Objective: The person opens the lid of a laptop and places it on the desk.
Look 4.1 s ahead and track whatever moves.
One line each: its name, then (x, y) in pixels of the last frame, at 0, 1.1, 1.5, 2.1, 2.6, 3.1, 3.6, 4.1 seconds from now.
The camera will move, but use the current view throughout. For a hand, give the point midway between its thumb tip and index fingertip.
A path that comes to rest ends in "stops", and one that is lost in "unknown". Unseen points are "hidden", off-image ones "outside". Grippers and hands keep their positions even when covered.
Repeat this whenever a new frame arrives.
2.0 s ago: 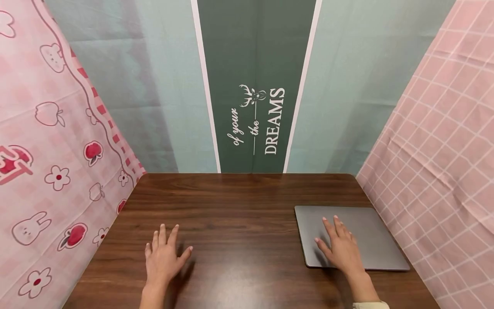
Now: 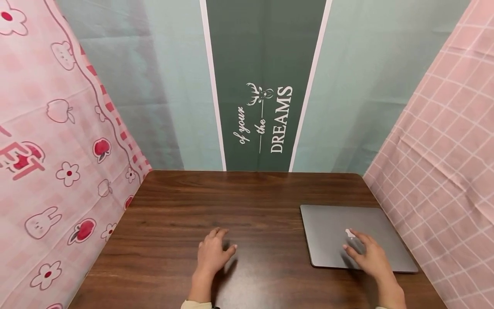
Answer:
left hand: (236, 241) (267, 241) (281, 244) (299, 250) (311, 257) (313, 261) (318, 260) (320, 258)
right hand: (355, 242) (373, 238) (386, 240) (402, 250) (409, 254) (411, 258) (412, 264) (413, 266)

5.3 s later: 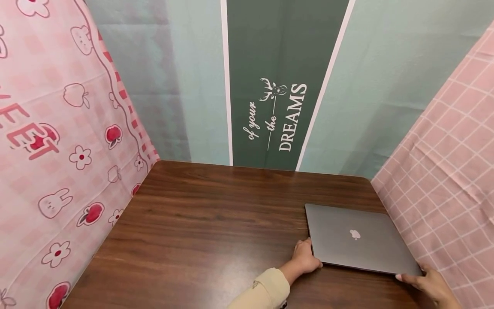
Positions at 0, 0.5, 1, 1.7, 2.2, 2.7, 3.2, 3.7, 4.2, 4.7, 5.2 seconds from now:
gray MacBook laptop: (360, 237) (359, 238) (363, 235) (352, 233) (336, 231) (322, 230) (304, 227) (286, 226) (272, 225) (267, 225) (265, 227)
left hand: (325, 256) (325, 255) (326, 249) (312, 247) (296, 245) (283, 245) (264, 244) (245, 243) (232, 242) (226, 242) (223, 246)

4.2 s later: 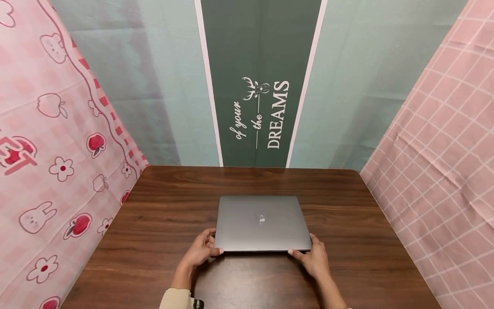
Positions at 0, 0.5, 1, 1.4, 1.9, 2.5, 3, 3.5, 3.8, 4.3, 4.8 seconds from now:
right hand: (308, 245) (301, 248) (301, 250) (301, 250) (283, 243) (263, 249) (262, 249) (263, 246) (264, 245) (264, 243) (265, 237)

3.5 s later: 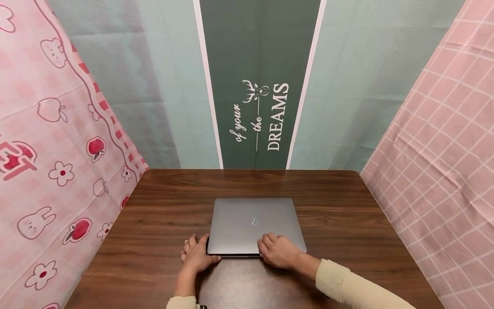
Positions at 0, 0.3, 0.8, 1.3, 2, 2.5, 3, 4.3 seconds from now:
gray MacBook laptop: (255, 227) (256, 226) (256, 226) (256, 224) (256, 224) (256, 225) (255, 221) (256, 212)
right hand: (265, 249) (265, 248) (266, 246) (266, 239) (266, 216) (267, 200) (265, 188) (265, 167)

